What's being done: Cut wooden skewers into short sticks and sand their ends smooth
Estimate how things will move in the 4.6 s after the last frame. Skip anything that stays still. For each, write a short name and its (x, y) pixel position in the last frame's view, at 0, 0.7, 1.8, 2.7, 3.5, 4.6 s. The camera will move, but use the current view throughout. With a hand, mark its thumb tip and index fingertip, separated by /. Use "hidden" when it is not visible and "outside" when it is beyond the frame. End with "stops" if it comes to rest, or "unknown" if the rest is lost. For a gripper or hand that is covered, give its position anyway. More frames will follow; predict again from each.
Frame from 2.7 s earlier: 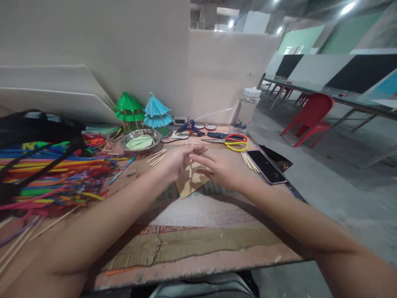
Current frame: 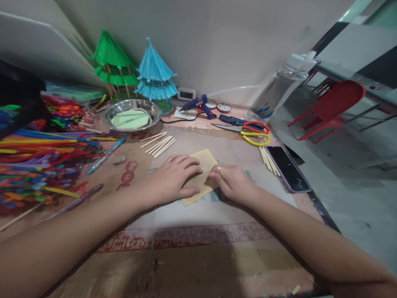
short wooden stick: (218, 169) (234, 166) (235, 166) (233, 171) (249, 165) (210, 179)
yellow sandpaper sheet: (200, 175) (206, 178) (210, 172) (210, 172) (210, 172) (203, 173)
left hand: (199, 191)/(201, 174) (207, 180)/(207, 175) (224, 189)/(223, 202) (227, 194)/(237, 202) (226, 192)/(231, 199) (203, 195)/(204, 173)
right hand: (208, 177)/(209, 185) (235, 145)/(233, 160) (234, 167)/(226, 170) (234, 162)/(226, 175) (256, 165)/(241, 174) (212, 184)/(207, 190)

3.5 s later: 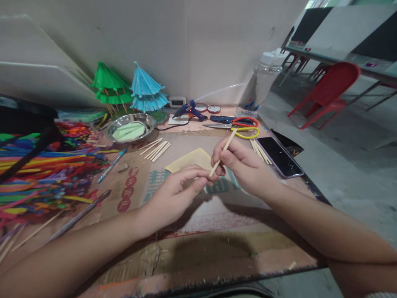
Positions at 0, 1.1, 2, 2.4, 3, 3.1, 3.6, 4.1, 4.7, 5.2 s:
short wooden stick: (223, 153) (203, 174) (209, 166) (209, 173) (205, 182) (211, 166) (209, 158) (213, 156) (214, 159) (222, 137)
left hand: (209, 179)/(216, 185) (199, 189)/(198, 170) (199, 189)/(197, 168) (199, 190)/(197, 169) (199, 190)/(197, 169) (199, 189)/(197, 168) (202, 169)/(204, 176) (206, 174)/(212, 184) (211, 180)/(216, 189) (164, 149)/(161, 152)
right hand: (220, 150)/(217, 161) (205, 178)/(202, 184) (205, 172)/(203, 178) (206, 172)/(203, 179) (205, 177)/(204, 184) (208, 172)/(205, 179) (206, 153)/(208, 164) (211, 152)/(208, 163) (209, 157)/(210, 168) (223, 142)/(225, 147)

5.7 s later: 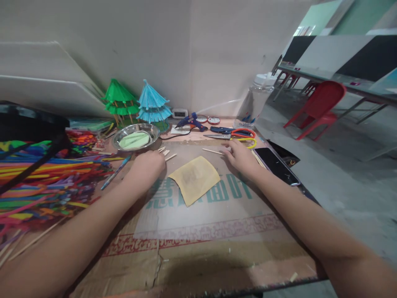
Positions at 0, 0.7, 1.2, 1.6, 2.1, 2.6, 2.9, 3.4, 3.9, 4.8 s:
short wooden stick: hidden (224, 160) (215, 165) (215, 166) (211, 174) (212, 169) (211, 169) (198, 177) (203, 184) (202, 176)
left hand: (161, 164)/(160, 167) (196, 174)/(196, 179) (207, 184)/(210, 189) (207, 185)/(208, 190) (205, 187)/(206, 193) (209, 188)/(212, 194) (207, 183)/(209, 191) (196, 197)/(193, 175) stops
right hand: (224, 150)/(222, 145) (220, 157)/(214, 173) (213, 162)/(211, 171) (208, 168)/(210, 173) (203, 179)/(205, 186) (207, 167)/(209, 178) (207, 163)/(209, 176) (198, 184)/(199, 188) (196, 185)/(198, 191) (200, 184)/(199, 189)

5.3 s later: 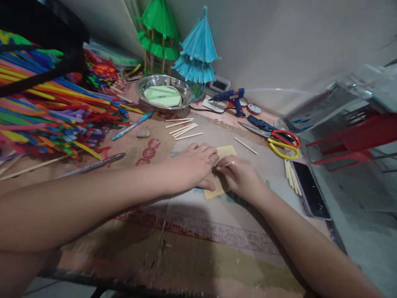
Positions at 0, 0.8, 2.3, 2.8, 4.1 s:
short wooden stick: (228, 165) (227, 161) (270, 159) (286, 161) (268, 196)
yellow sandpaper sheet: (216, 170) (215, 169) (251, 183) stops
left hand: (214, 190)/(214, 161) (215, 188)/(214, 162) (246, 173)/(240, 176) (250, 182)/(250, 188) (293, 177)/(288, 139)
right hand: (223, 170)/(222, 176) (221, 169)/(221, 175) (280, 158)/(261, 161) (295, 165)/(272, 168) (231, 177)/(219, 190)

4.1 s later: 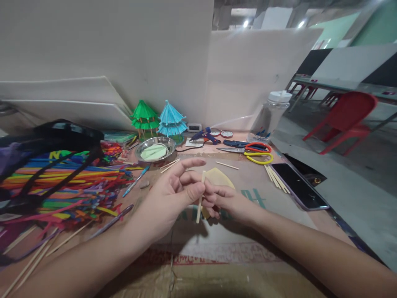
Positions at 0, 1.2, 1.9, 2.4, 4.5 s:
short wooden stick: (201, 197) (192, 163) (198, 169) (198, 170) (198, 172)
red and yellow scissors: (249, 151) (258, 145) (231, 191) (230, 193) (235, 194)
left hand: (207, 184)/(205, 165) (198, 164)/(201, 167) (194, 172)/(199, 171) (194, 173)/(199, 174) (194, 175)/(200, 181)
right hand: (204, 195)/(206, 209) (246, 149)/(244, 142) (221, 211)/(214, 192) (220, 209)/(213, 194) (219, 211)/(218, 194)

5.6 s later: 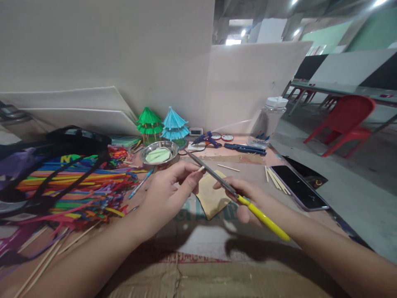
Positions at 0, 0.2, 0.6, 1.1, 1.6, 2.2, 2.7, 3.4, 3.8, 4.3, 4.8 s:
short wooden stick: (200, 171) (200, 171) (200, 172) (200, 170) (198, 169) (204, 187) (213, 199) (218, 192) (225, 181) (225, 180) (218, 186)
red and yellow scissors: (236, 195) (236, 194) (235, 194) (234, 190) (245, 164) (245, 155) stops
left hand: (199, 173)/(201, 180) (199, 173)/(200, 178) (198, 175)/(202, 179) (199, 174)/(200, 179) (199, 171)/(206, 172) (210, 170)/(200, 177) (216, 178)/(208, 190) (212, 202)/(209, 188) stops
right hand: (228, 215)/(218, 200) (224, 213)/(215, 195) (223, 210)/(215, 195) (220, 205)/(223, 197) (234, 171)/(236, 161) (244, 156)/(242, 151) (216, 206)/(208, 203) (215, 186)/(217, 196) (215, 186)/(218, 197) (214, 187)/(217, 197) (215, 190)/(217, 199)

